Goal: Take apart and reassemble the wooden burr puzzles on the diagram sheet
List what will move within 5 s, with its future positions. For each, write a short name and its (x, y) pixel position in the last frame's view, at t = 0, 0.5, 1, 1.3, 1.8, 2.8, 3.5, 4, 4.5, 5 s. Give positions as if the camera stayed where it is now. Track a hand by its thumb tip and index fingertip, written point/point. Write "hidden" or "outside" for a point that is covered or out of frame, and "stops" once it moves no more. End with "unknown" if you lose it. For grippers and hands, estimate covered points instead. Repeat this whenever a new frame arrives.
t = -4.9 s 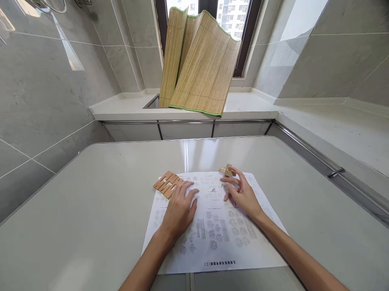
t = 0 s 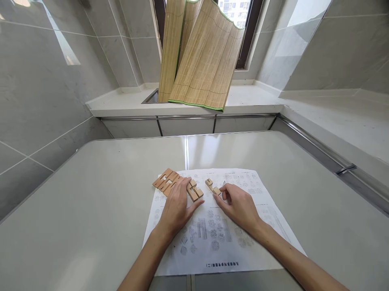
light wooden block burr puzzle: (199, 189) (201, 194) (202, 198) (199, 203) (151, 205) (153, 202) stops
left hand: (201, 199)/(194, 180) (206, 206)/(201, 180) (207, 210)/(204, 186) (205, 214)/(201, 194) (160, 211)/(151, 196) (142, 173)/(142, 175) (145, 174)/(145, 179) (144, 174)/(145, 180) (155, 178)/(153, 178) (171, 183)/(164, 182)
right hand: (217, 194)/(223, 198) (211, 200)/(211, 198) (214, 209)/(203, 202) (213, 212)/(203, 198) (213, 213)/(205, 207) (213, 209)/(208, 210) (213, 205)/(208, 209) (217, 197)/(213, 202) (223, 192)/(220, 196) (223, 192)/(220, 197)

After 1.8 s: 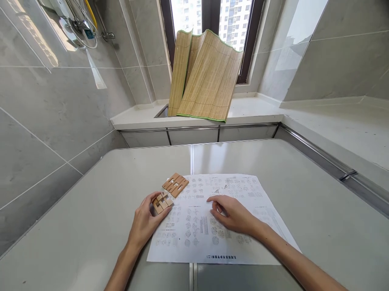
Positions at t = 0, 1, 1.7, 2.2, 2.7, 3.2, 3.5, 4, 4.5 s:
brown slat with closed slot: (180, 188) (180, 188) (180, 188) (180, 188) (180, 188) (180, 188) (183, 186) (213, 207) (215, 206)
brown notched slat: (175, 184) (175, 184) (175, 184) (175, 184) (175, 184) (175, 184) (180, 181) (210, 197) (210, 198)
brown notched slat: (171, 180) (171, 180) (171, 180) (171, 180) (171, 180) (171, 180) (177, 176) (206, 190) (205, 186)
left hand: (169, 207)/(162, 194) (155, 175)/(155, 177) (157, 176)/(157, 181) (157, 176)/(157, 181) (166, 179)/(164, 180) (178, 184)/(173, 184) (181, 187)/(177, 186) (206, 196)/(206, 196) (203, 194)/(208, 192)
right hand: (214, 210)/(207, 205) (214, 207)/(210, 208) (214, 204)/(211, 208) (218, 197)/(215, 202) (224, 193)/(221, 197) (223, 193)/(221, 198) (223, 193)/(221, 198) (223, 193)/(221, 195) (214, 216)/(212, 187)

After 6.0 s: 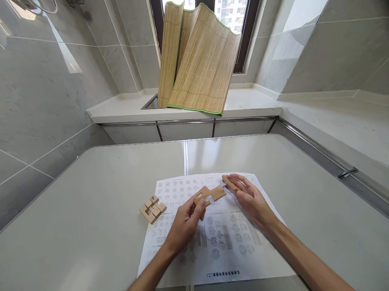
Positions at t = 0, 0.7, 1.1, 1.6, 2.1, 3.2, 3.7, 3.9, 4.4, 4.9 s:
brown slat with closed slot: (232, 187) (227, 195) (225, 194) (224, 199) (223, 202) (217, 208) (218, 205) (218, 206) (201, 186) (187, 184)
brown notched slat: (213, 196) (213, 199) (213, 200) (212, 203) (213, 205) (217, 206) (215, 204) (215, 205) (198, 186) (185, 184)
brown notched slat: (201, 193) (201, 193) (201, 193) (201, 193) (201, 193) (201, 193) (201, 193) (201, 193) (201, 193) (196, 202)
left hand: (205, 201)/(204, 217) (207, 200)/(206, 219) (206, 200)/(205, 221) (206, 204)/(200, 219) (206, 205)/(198, 221) (211, 206)/(204, 222) (210, 205)/(204, 222) (210, 206)/(204, 223) (197, 195)/(197, 211) (188, 191)/(190, 196)
right hand: (236, 192)/(231, 177) (235, 211)/(227, 181) (231, 213)/(227, 183) (230, 220)/(224, 189) (230, 223)/(222, 190) (225, 231)/(217, 195) (226, 228)/(218, 194) (225, 228)/(217, 194) (226, 203)/(219, 188) (205, 203)/(195, 196)

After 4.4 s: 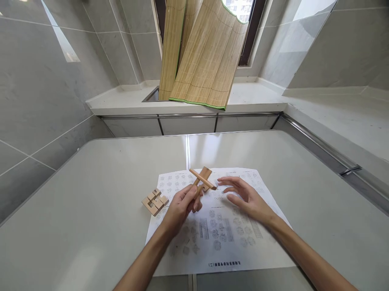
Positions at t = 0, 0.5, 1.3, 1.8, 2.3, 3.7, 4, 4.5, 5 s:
brown slat with closed slot: (203, 179) (189, 177) (190, 179) (193, 182) (196, 183) (198, 185) (202, 189) (203, 188) (209, 193)
brown notched slat: (202, 179) (189, 176) (190, 180) (193, 181) (196, 184) (203, 193) (205, 193) (205, 192) (208, 192)
brown notched slat: (205, 188) (199, 195) (222, 182) (217, 180) (228, 174) (210, 188) (207, 187) (208, 184) (203, 192)
left hand: (199, 189)/(199, 204) (190, 184)/(192, 189) (188, 181)/(193, 191) (191, 182)/(191, 196) (195, 185)/(202, 190) (202, 190)/(207, 200) (203, 192)/(206, 204) (207, 198)/(208, 210) (209, 202)/(205, 218)
right hand: (228, 197)/(221, 182) (206, 196)/(197, 190) (220, 183)/(224, 192) (217, 180)/(218, 185) (227, 170)/(223, 180) (217, 187)/(213, 188) (216, 190)/(210, 190) (215, 189)/(211, 192) (213, 196)/(209, 201)

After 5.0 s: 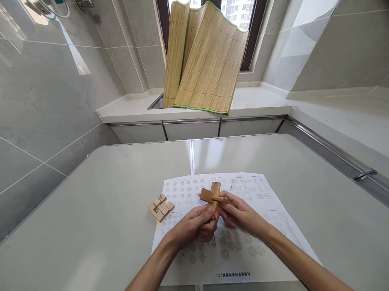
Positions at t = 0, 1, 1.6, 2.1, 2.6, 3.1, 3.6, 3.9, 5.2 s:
light wooden block burr puzzle: (160, 208) (160, 208) (160, 208) (160, 208) (165, 206) (163, 205) (213, 207) stops
brown slat with closed slot: (216, 198) (213, 189) (247, 171) (250, 171) stops
brown notched slat: (215, 197) (214, 186) (247, 170) (251, 171) stops
brown notched slat: (210, 196) (219, 189) (248, 170) (251, 171) stops
left hand: (216, 207)/(212, 223) (205, 194)/(211, 218) (206, 193)/(209, 215) (191, 192)/(190, 208) (175, 208)/(164, 191) (174, 207)/(158, 192) (217, 217)/(212, 191) (216, 222)/(207, 192) (219, 226)/(213, 199)
right hand: (219, 201)/(216, 206) (222, 192)/(221, 202) (249, 170)/(250, 177) (225, 188)/(226, 193) (217, 199)/(221, 206) (217, 199)/(220, 207) (219, 198)/(221, 204) (217, 217)/(220, 209) (217, 203)/(215, 201)

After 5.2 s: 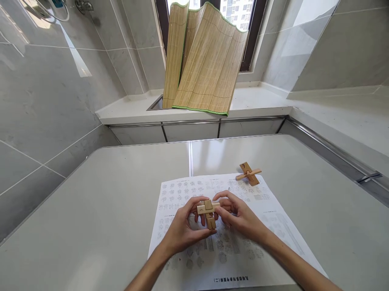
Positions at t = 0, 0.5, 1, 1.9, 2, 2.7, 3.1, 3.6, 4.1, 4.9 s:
light wooden block burr puzzle: (208, 211) (203, 204) (198, 200) (205, 205) (205, 206) (206, 208) (207, 215) (219, 188) (230, 181) (233, 180)
left hand: (216, 231)/(210, 203) (212, 223)/(202, 197) (204, 208)/(192, 187) (207, 218)/(203, 193) (208, 219)/(204, 194) (212, 224)/(207, 196) (214, 235)/(210, 198) (210, 220)/(200, 187) (206, 213)/(204, 200) (193, 195)/(192, 198)
right hand: (215, 207)/(213, 205) (215, 204)/(211, 197) (210, 222)/(209, 214) (216, 209)/(211, 204) (216, 210)/(211, 204) (218, 208)/(211, 201) (214, 213)/(222, 226) (225, 188)/(228, 203) (233, 178)/(236, 190) (213, 204)/(220, 211)

